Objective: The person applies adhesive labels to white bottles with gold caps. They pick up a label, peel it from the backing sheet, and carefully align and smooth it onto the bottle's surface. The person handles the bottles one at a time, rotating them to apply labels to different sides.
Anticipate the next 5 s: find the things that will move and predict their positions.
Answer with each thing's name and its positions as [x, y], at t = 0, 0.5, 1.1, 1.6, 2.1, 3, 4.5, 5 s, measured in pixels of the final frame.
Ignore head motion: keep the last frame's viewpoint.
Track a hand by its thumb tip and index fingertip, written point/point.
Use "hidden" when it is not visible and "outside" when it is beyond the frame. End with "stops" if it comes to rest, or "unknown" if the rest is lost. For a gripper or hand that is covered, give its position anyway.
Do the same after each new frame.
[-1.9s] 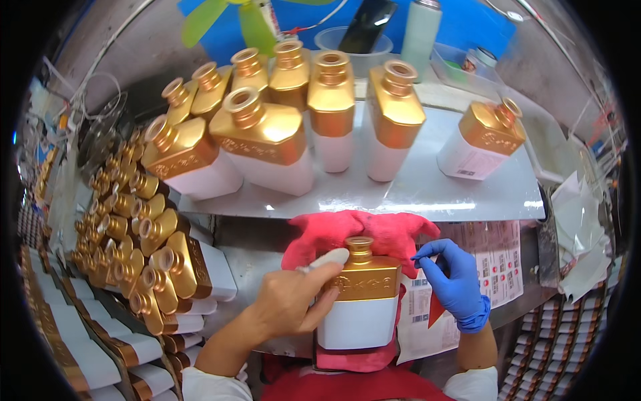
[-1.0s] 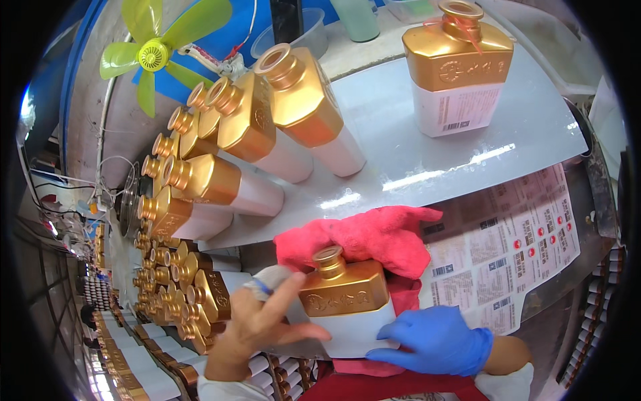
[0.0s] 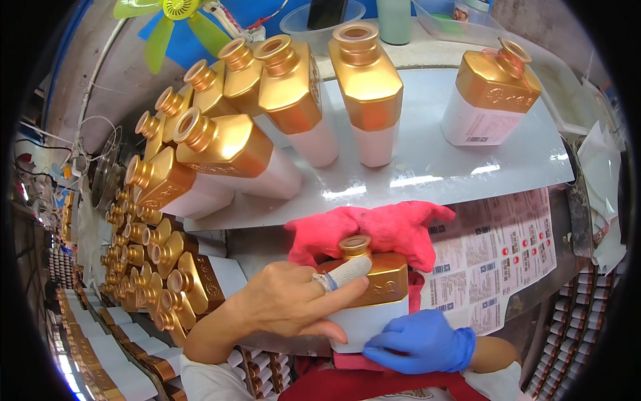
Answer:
white bottle with gold top: [368, 299] [373, 314] [358, 307] [364, 305] [383, 297] [364, 296] stops
red plastic squeegee card: hidden hidden hidden [420, 330] [436, 323] [415, 327] [422, 313] [423, 311]
left hand: [346, 334]/[360, 283] [397, 317]/[389, 259] [336, 321]/[333, 284] [359, 357]/[313, 281] [373, 354]/[325, 276] [335, 303]/[321, 261] [347, 252]/[324, 265] [341, 251]/[311, 269]
right hand: [373, 356]/[375, 349] [362, 341]/[381, 343] [358, 338]/[374, 335] [389, 306]/[391, 274] [416, 296]/[412, 273] [388, 298]/[388, 274] [386, 288]/[384, 272] [387, 285]/[386, 270]

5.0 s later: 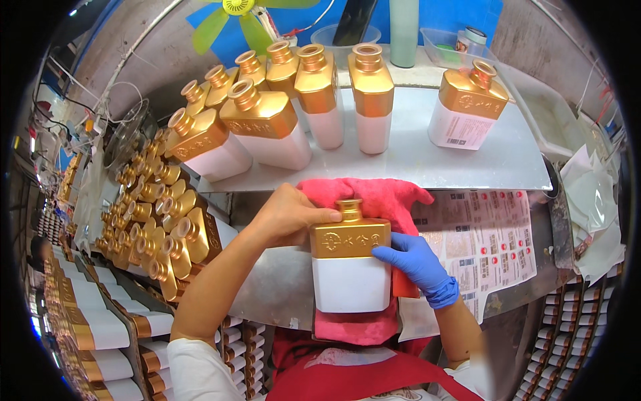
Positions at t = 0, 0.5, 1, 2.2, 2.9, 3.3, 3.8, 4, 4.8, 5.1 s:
white bottle with gold top: [351, 263] [353, 264] [360, 265] [354, 262] [359, 265] [346, 258] [346, 258] [339, 259] [330, 259] [343, 260]
red plastic squeegee card: [404, 284] [405, 282] [404, 282] [402, 285] [415, 305] [463, 355] [508, 307] [529, 291] [523, 292] [522, 291]
translucent brown card: [291, 240] [280, 245] [316, 294] hidden hidden hidden hidden hidden hidden hidden
left hand: [336, 216]/[308, 229] [312, 206]/[309, 217] [336, 218]/[326, 202] [343, 270]/[344, 234] [363, 259]/[355, 232] [312, 291]/[302, 262] [325, 288]/[322, 273] [316, 290]/[313, 275] [308, 287]/[307, 271] [323, 291]/[320, 275]
right hand: [373, 251]/[372, 246] [377, 253]/[374, 243] [377, 251]/[374, 243] [373, 251]/[373, 246] [406, 265]/[408, 247] [480, 324]/[475, 326] [518, 276]/[520, 270] [535, 264]/[537, 261] [527, 269]/[529, 273] [539, 269]/[541, 266]

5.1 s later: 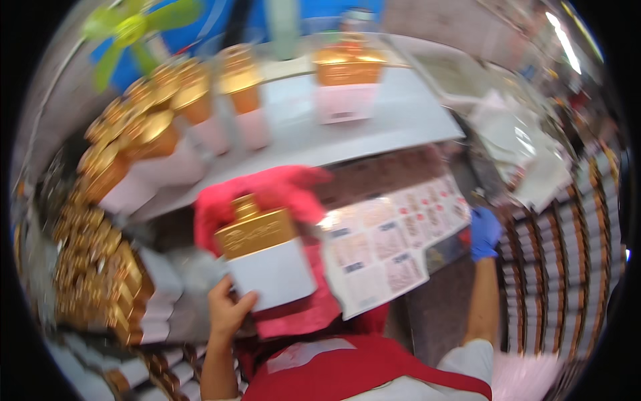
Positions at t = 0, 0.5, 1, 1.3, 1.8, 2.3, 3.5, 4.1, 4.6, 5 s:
red plastic squeegee card: [465, 239] [442, 264] [317, 302] [317, 301] [320, 304] [323, 303] [326, 302] [328, 298] [329, 296] [337, 285]
clear printed label with red logo: [458, 214] [422, 237] [253, 289] [262, 280] [264, 280] [268, 279] stops
left hand: [255, 292]/[248, 277] [265, 287]/[255, 270] [244, 284]/[236, 259] [269, 281]/[234, 252] [270, 286]/[234, 251] [260, 266]/[235, 244] [265, 280]/[240, 244] [259, 271]/[239, 243] [253, 268]/[238, 243] [257, 272]/[238, 242]
right hand: [475, 213]/[477, 211] [431, 228]/[435, 227] [284, 271]/[291, 266] [287, 266]/[297, 263] [294, 269]/[305, 262] [293, 279]/[310, 235] [288, 269]/[296, 239] [288, 266]/[298, 233] [290, 260]/[295, 242] [307, 240]/[302, 240]

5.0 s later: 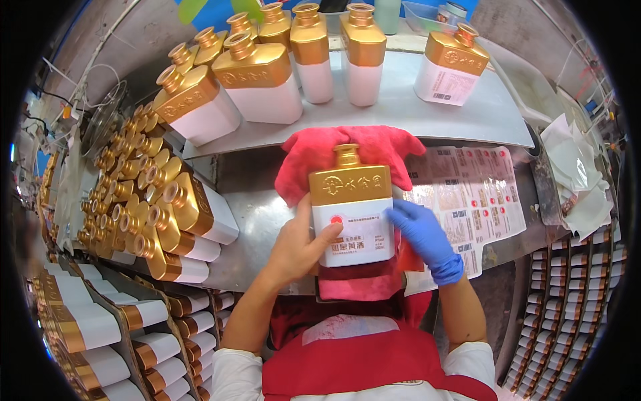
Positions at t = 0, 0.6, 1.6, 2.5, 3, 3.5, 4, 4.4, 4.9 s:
red plastic squeegee card: [410, 257] [413, 238] [387, 230] [385, 230] [385, 229] [381, 230] [377, 232] stops
left hand: [339, 226]/[319, 194] [353, 273]/[305, 206] [363, 271]/[306, 206] [362, 269]/[307, 206] [362, 271]/[307, 206] [355, 272]/[306, 204] stops
right hand: [394, 205]/[383, 206] [415, 248]/[419, 219] [386, 238]/[395, 213] [383, 238]/[394, 212] [383, 236]/[392, 210] [380, 239]/[389, 213] [374, 244]/[386, 217] stops

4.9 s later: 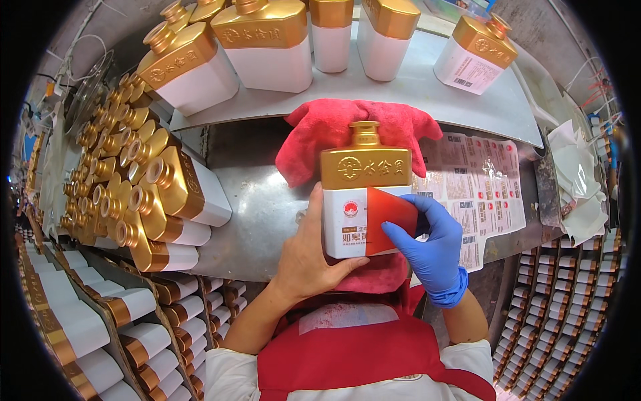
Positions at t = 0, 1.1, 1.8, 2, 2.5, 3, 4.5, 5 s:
red plastic squeegee card: [390, 220] [433, 254] [408, 264] [406, 266] [406, 263] [432, 242] [426, 215] [429, 214]
left hand: [364, 262]/[316, 186] [318, 229]/[323, 204] [351, 229]/[340, 197] [349, 230]/[339, 196] [334, 215]/[333, 191] [345, 213]/[335, 184] [332, 230]/[321, 187] [329, 226]/[320, 183]
right hand: [387, 229]/[401, 201] [422, 216]/[409, 201] [384, 227]/[397, 195] [382, 227]/[395, 194] [389, 220]/[395, 195] [438, 216]/[421, 209] [428, 225]/[430, 200] [431, 222]/[433, 199]

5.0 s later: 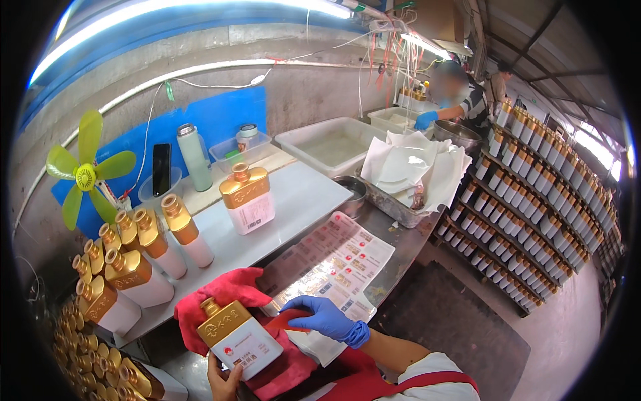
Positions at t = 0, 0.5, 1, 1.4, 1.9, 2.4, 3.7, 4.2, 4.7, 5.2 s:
red plastic squeegee card: [286, 321] [306, 307] [262, 351] [290, 323] [256, 375] [263, 386] [283, 333] [273, 374] [289, 347] [322, 327]
translucent brown card: hidden hidden hidden hidden [238, 393] [241, 398] [230, 390] [226, 399] [232, 392] [221, 360]
left hand: [241, 366]/[220, 345] [239, 367]/[224, 350] [246, 366]/[226, 345] [244, 364]/[229, 345] [212, 361]/[234, 350] [224, 366]/[233, 355] [224, 388]/[213, 379] [217, 389]/[210, 384] [225, 382]/[213, 374] [208, 358]/[205, 354]
right hand: [290, 324]/[283, 310] [308, 307]/[299, 294] [262, 353]/[261, 332] [284, 329]/[289, 311] [275, 385]/[253, 381] [280, 381]/[266, 383] [291, 338]/[282, 328] [289, 376]/[275, 380] [292, 346]/[285, 327] [321, 323]/[315, 305]

